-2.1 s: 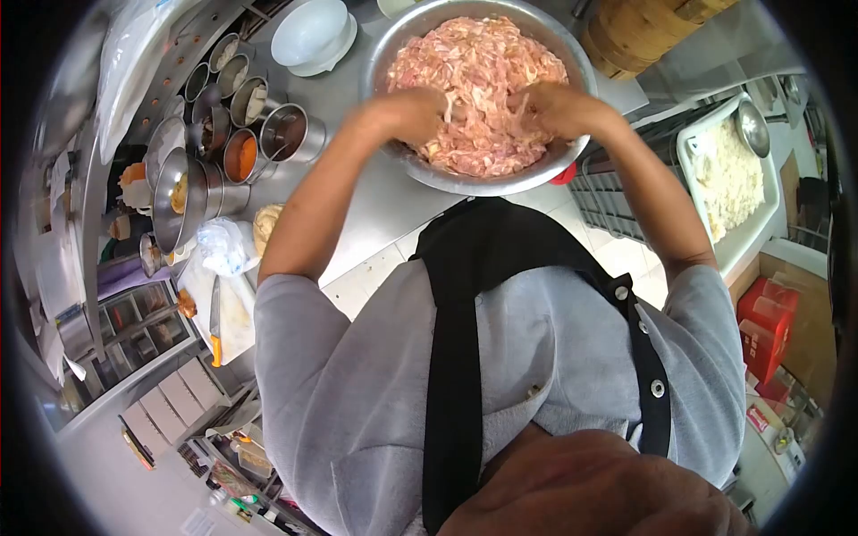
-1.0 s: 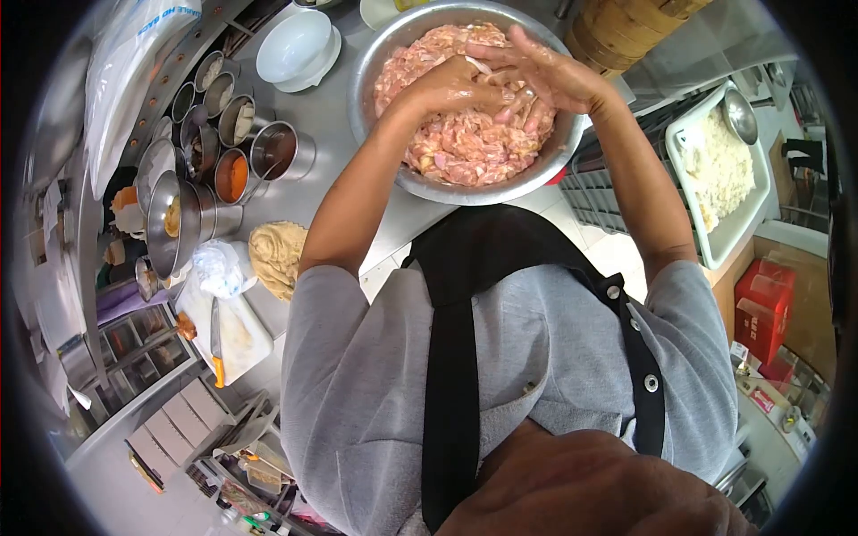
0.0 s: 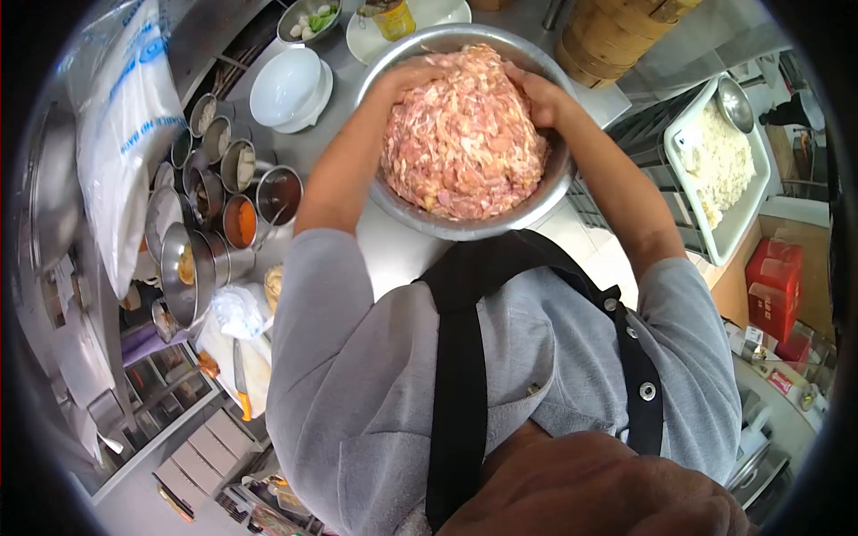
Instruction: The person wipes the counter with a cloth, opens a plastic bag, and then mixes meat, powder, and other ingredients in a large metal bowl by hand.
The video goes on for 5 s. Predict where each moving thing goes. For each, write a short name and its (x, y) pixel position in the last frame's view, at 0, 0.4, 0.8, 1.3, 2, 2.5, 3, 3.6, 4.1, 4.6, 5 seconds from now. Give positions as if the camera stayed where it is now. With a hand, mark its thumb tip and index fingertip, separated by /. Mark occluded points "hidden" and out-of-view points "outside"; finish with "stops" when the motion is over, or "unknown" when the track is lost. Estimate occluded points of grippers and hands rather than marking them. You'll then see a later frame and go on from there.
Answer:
raw sliced meat mixture: (464, 134) (464, 126) (464, 138) (460, 134) (470, 137) (468, 123) (475, 134) (467, 118) (471, 134) (469, 131) (476, 121)
left hand: (454, 74)/(453, 70) (456, 77)/(477, 42) (397, 108)/(411, 93) (452, 95)/(457, 88) (424, 158)/(418, 145) (470, 151)/(464, 149) (440, 129)/(435, 97) (474, 176)/(466, 166) (414, 118)/(416, 101) (453, 104)/(454, 95) (452, 60)/(454, 34)
right hand: (503, 68)/(492, 82) (484, 69)/(474, 61) (521, 122)/(515, 105) (460, 80)/(449, 94) (528, 140)/(524, 122) (476, 117)/(465, 131) (513, 108)/(501, 78) (482, 154)/(482, 152) (508, 102)/(511, 73) (475, 81)/(462, 94) (489, 41)/(464, 26)

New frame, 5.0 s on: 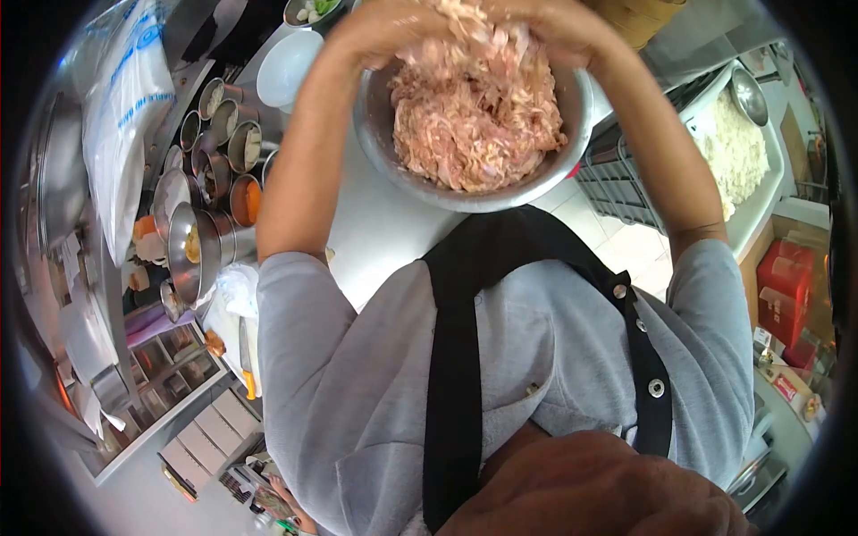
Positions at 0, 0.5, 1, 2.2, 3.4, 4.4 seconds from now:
left hand: (450, 35)/(453, 11) (417, 75)/(419, 68) (479, 39)/(483, 40) (420, 32)/(424, 27) (452, 107)/(457, 89) (444, 41)/(441, 44)
right hand: (484, 14)/(461, 1) (527, 51)/(528, 49) (489, 25)/(477, 43) (480, 43)/(469, 20) (493, 98)/(497, 83) (490, 22)/(477, 26)

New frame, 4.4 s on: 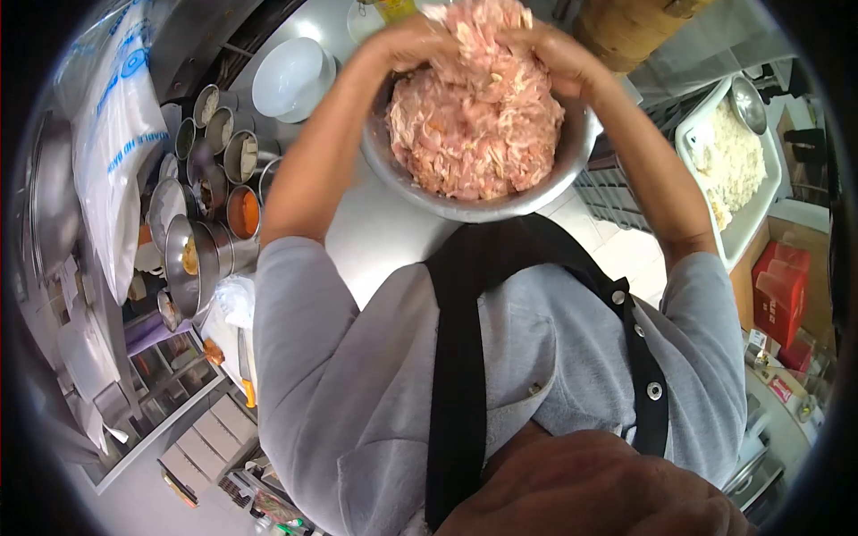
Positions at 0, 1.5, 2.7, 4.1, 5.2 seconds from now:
raw sliced meat mixture: (476, 107) (472, 129) (475, 103) (480, 104) (477, 111)
left hand: (447, 53)/(444, 56) (444, 43)/(452, 20) (441, 73)/(454, 70) (481, 34)/(489, 35) (484, 72)/(485, 38)
right hand: (497, 37)/(482, 39) (487, 59)/(469, 30) (489, 62)/(476, 54) (500, 26)/(484, 39) (484, 59)/(473, 67)

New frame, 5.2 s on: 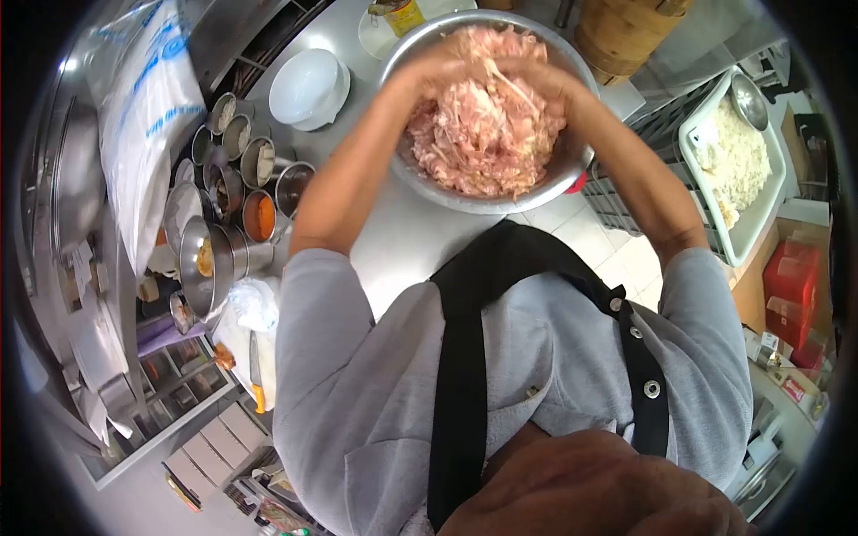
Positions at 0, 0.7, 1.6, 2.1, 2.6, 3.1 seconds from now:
raw sliced meat mixture: (485, 115) (488, 114) (488, 108) (485, 110) (487, 92) (492, 111)
left hand: (491, 77)/(490, 46) (469, 170)/(478, 150) (452, 151)/(466, 142) (452, 86)/(453, 74) (471, 55)/(482, 27) (445, 105)/(446, 94)
right hand: (490, 65)/(481, 73) (508, 132)/(505, 147) (524, 132)/(527, 115) (514, 65)/(506, 76) (492, 31)/(479, 33) (539, 87)/(533, 72)

